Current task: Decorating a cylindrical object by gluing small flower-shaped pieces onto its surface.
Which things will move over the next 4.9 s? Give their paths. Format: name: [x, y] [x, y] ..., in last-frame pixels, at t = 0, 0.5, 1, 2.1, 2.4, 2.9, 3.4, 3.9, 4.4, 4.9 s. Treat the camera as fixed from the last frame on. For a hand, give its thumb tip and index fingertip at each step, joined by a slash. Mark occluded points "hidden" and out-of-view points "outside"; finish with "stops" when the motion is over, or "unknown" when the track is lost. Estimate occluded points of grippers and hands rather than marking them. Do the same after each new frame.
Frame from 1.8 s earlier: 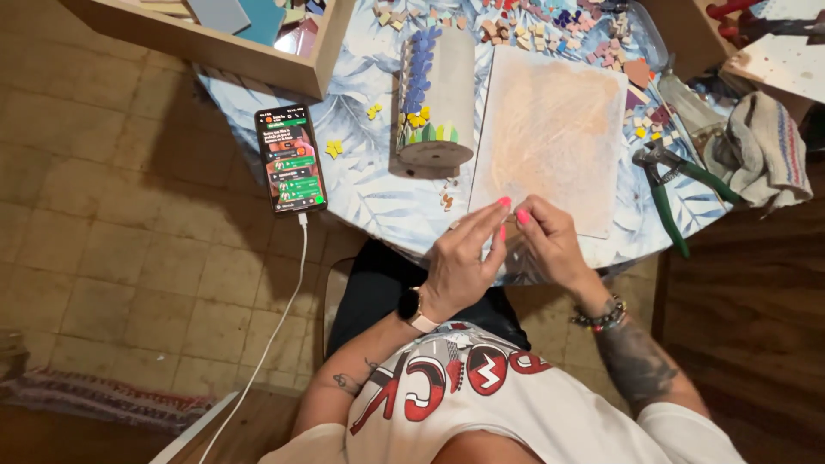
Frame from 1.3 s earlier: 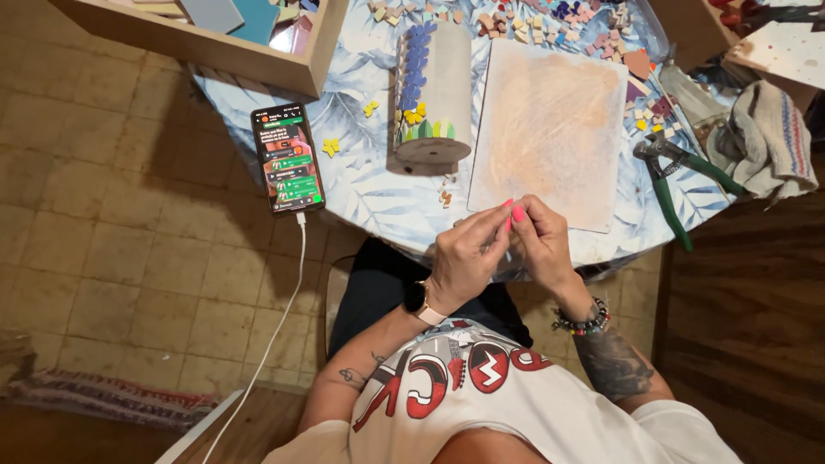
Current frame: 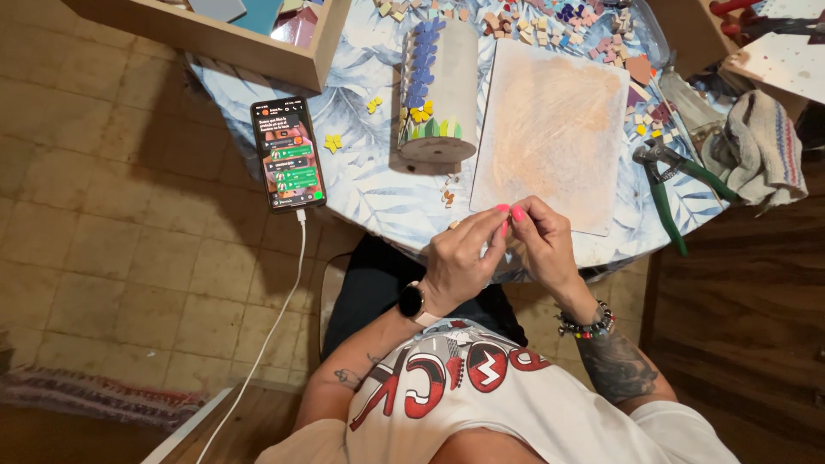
left hand: [503, 225]/[511, 209] [512, 268]/[499, 222] [508, 226]/[518, 202] [510, 225]/[519, 213] [504, 246]/[498, 220] [512, 271]/[497, 218] [516, 289]/[503, 219] [517, 294]/[503, 228] [526, 274]/[501, 214] [511, 209]/[519, 176]
right hand: [511, 208]/[504, 225] [481, 176]/[489, 179] [529, 212]/[522, 220] [510, 210]/[504, 228] [508, 200]/[511, 206] [497, 206]/[507, 203] [486, 188]/[489, 184] [507, 208]/[512, 203] [566, 177]/[570, 181] [515, 184]/[499, 197]

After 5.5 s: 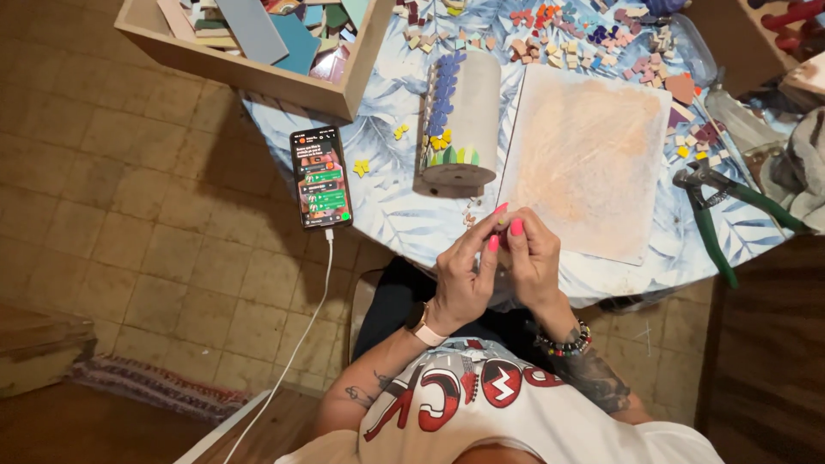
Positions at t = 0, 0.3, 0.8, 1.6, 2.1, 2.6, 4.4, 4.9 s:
worn sandpaper sheet: [585, 162] [585, 162] [585, 162] [585, 162] [581, 164] [636, 152] hidden hidden
tiny mosaic tile piece: [505, 222] [494, 224] [488, 230] hidden hidden hidden hidden hidden
left hand: [494, 239]/[499, 210] [479, 236]/[489, 211] [481, 239]/[481, 222] [453, 221]/[458, 216] [451, 223]/[456, 219] [446, 227]/[449, 221] [443, 202]/[440, 206] [447, 212]/[449, 207]
right hand: [516, 223]/[495, 230] [504, 228]/[482, 230] [493, 239]/[474, 239] [622, 226]/[665, 215] [661, 213]/[659, 208] [714, 206]/[716, 195] outside outside

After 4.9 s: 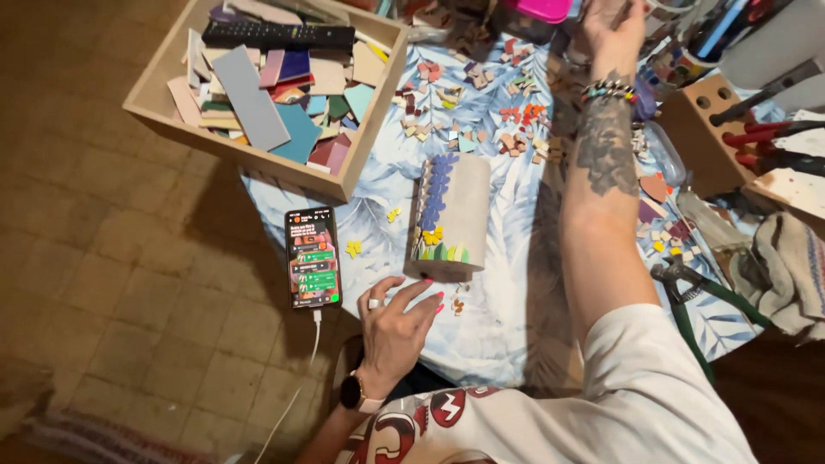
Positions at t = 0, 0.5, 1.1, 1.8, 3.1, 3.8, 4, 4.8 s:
white glue bottle: [611, 10] [662, 33] [771, 330] [671, 335] outside [645, 410] [628, 357] [563, 169]
left hand: [436, 305]/[438, 301] [437, 317]/[438, 303] [582, 394]/[574, 368] [624, 434]/[624, 420] [561, 401]/[543, 395] [533, 403]/[563, 356] [524, 366]/[544, 351] [444, 276]/[405, 220]
right hand: outside [691, 41]/[638, 31] [714, 377]/[748, 304] [746, 386]/[673, 295] outside/[635, 422] [568, 447]/[576, 362] [573, 417]/[574, 331] [505, 227]/[520, 153]

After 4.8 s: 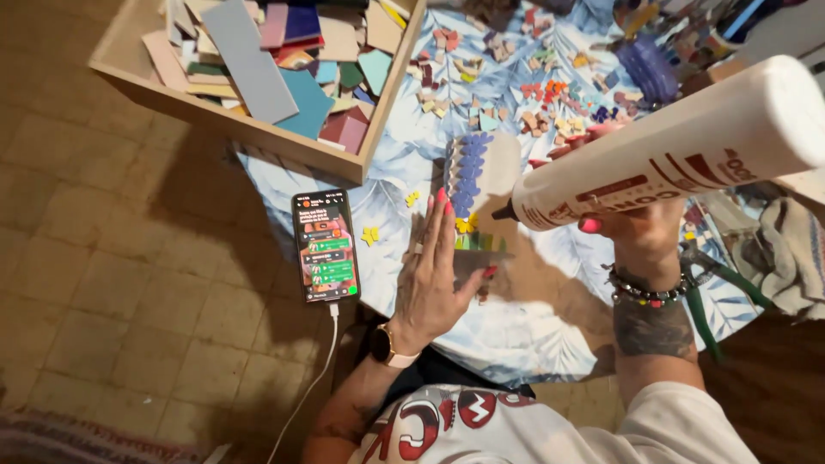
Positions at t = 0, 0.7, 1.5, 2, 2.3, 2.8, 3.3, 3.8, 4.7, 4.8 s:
white glue bottle: [664, 152] [645, 159] [637, 157] [640, 159] stops
right hand: [582, 217]/[607, 132] [574, 213]/[590, 143] [595, 215]/[582, 143] [580, 204]/[591, 150] [567, 231]/[581, 150] [562, 238]/[577, 143] [571, 223]/[570, 150] [590, 213]/[573, 151] [605, 196]/[570, 160] [576, 219]/[573, 157]

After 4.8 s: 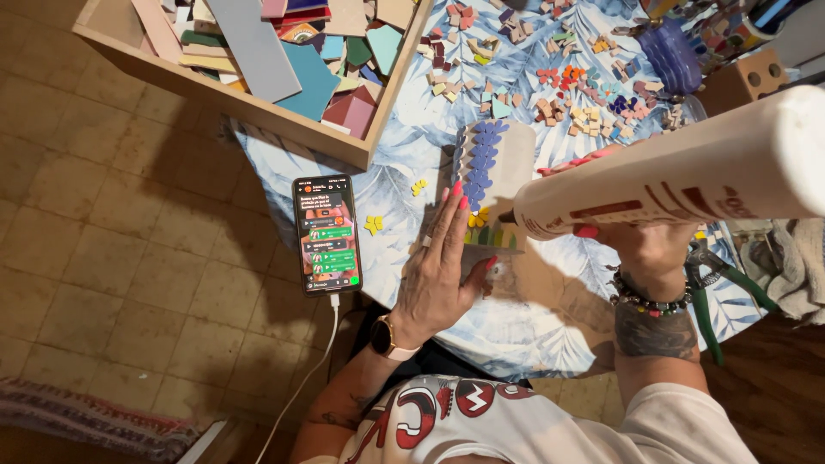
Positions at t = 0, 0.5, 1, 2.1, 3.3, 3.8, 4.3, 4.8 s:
white glue bottle: [674, 171] [676, 173] [670, 169] [672, 159] [669, 157] stops
right hand: [603, 225]/[603, 158] [586, 247]/[610, 148] [605, 227]/[592, 157] [597, 230]/[650, 143] [587, 230]/[624, 143] [583, 234]/[616, 144] [593, 236]/[629, 141] [580, 230]/[615, 139]

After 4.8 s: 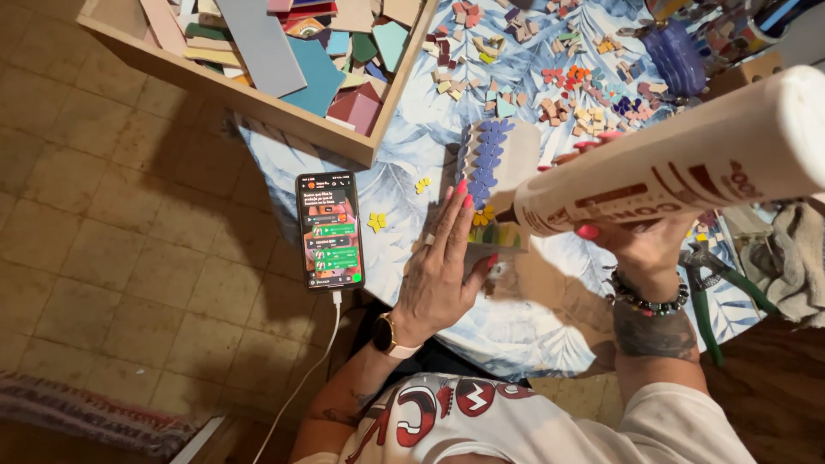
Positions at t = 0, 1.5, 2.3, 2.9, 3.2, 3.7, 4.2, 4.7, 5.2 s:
white glue bottle: [673, 159] [656, 222] [664, 233] stops
tiny mosaic petal piece: hidden hidden hidden hidden hidden [506, 292] [501, 294] [529, 287] [569, 279]
left hand: [489, 258]/[470, 202] [455, 312]/[457, 299] [449, 308]/[453, 297] [442, 309]/[442, 295] [449, 319]/[453, 301] [474, 321]/[478, 293] [465, 307]/[467, 288] [469, 304]/[464, 276] [501, 273]/[482, 213]
right hand: [586, 230]/[624, 139] [632, 253]/[679, 219] [512, 299]/[505, 288] [474, 302]/[472, 292] [482, 303]/[480, 299] [533, 288]/[535, 282] [505, 292]/[504, 285] [487, 288]/[496, 285] [562, 272]/[565, 259]

